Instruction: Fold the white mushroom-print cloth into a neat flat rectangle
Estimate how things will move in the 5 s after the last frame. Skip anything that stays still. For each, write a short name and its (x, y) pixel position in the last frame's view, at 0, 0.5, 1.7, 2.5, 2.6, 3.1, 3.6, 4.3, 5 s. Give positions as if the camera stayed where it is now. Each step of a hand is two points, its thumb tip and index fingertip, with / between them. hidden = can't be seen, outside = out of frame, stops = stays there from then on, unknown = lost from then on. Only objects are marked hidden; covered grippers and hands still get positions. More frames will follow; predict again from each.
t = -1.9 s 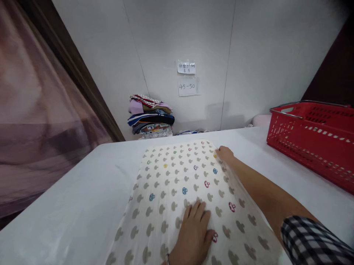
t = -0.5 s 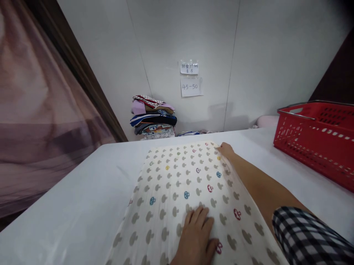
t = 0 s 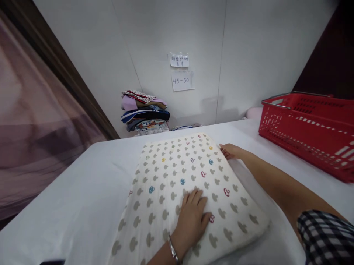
left hand: (209, 214)/(209, 202) (209, 213)/(209, 200) (171, 185)/(169, 178) (140, 160)/(139, 165) (140, 159)/(138, 164) unknown
right hand: (219, 145)/(219, 153) (225, 159)/(226, 161) (217, 151)/(220, 152) (215, 145)/(217, 146) (214, 144)/(216, 146) (215, 142)/(216, 144) (212, 142)/(214, 143) (208, 138)/(210, 140) (206, 136)/(207, 136)

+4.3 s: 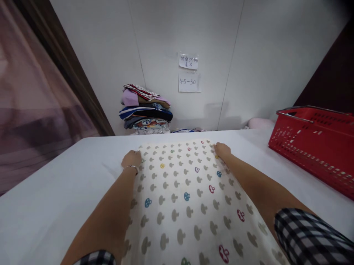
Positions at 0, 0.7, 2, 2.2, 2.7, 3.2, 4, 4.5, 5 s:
white mushroom-print cloth: (183, 185) (183, 185) (186, 190) (187, 196) (191, 207) (190, 211) (190, 213) (189, 213) (188, 216)
left hand: (139, 152)/(136, 154) (145, 152)/(139, 149) (154, 222)/(153, 202) (150, 253)/(151, 225) outside outside outside outside outside
right hand: (214, 145)/(216, 147) (212, 143)/(213, 143) (230, 193)/(225, 179) (253, 192)/(247, 183) (296, 251)/(295, 257) (289, 249)/(293, 255) (295, 257)/(298, 254) outside/(302, 263) outside/(309, 264)

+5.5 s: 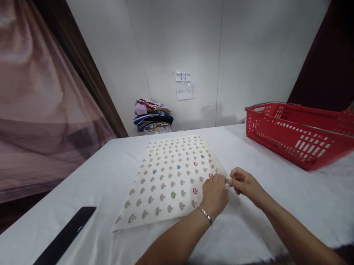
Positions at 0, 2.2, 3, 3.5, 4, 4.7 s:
white mushroom-print cloth: (175, 167) (186, 109) (195, 153) (197, 161) (196, 164) (198, 168)
left hand: (224, 187)/(225, 184) (132, 71)/(127, 70) (153, 183)/(156, 180) unknown

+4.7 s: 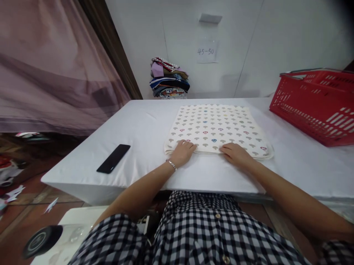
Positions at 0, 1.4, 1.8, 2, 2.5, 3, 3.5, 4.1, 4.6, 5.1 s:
left hand: (192, 149)/(196, 147) (200, 151)/(204, 150) (201, 151)/(201, 153) (200, 153)/(200, 154) (171, 152)/(175, 152) (164, 155)/(169, 155) (202, 152)/(205, 152) stops
right hand: (223, 154)/(219, 151) (225, 154)/(218, 151) (210, 152)/(206, 151) (209, 154)/(205, 153) (210, 155)/(205, 154) (210, 156)/(203, 156) (207, 153)/(206, 154) (254, 158)/(248, 154) (273, 147)/(270, 151) (270, 147)/(269, 148)

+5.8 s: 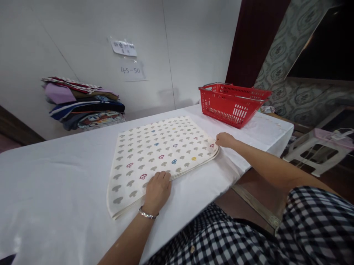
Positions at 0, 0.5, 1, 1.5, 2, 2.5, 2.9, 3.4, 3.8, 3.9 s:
right hand: (218, 142)/(217, 142) (216, 143)/(216, 143) (215, 146)/(218, 148) (214, 147)/(219, 149) (215, 148)/(220, 149) (214, 148)/(219, 149) (216, 143)/(218, 145) stops

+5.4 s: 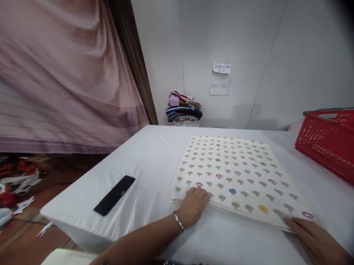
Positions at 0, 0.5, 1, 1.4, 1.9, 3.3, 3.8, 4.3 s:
left hand: (203, 201)/(208, 202) (177, 199)/(182, 202) (192, 171)/(193, 166) (211, 143)/(209, 139) (204, 138)/(199, 135) (202, 139)/(196, 136) stops
right hand: (299, 239)/(287, 222) (284, 233)/(269, 217) (261, 196)/(253, 187) (219, 144)/(220, 141) (216, 141)/(218, 137) (218, 140)/(219, 135) (217, 140)/(218, 138) (248, 144)/(251, 142)

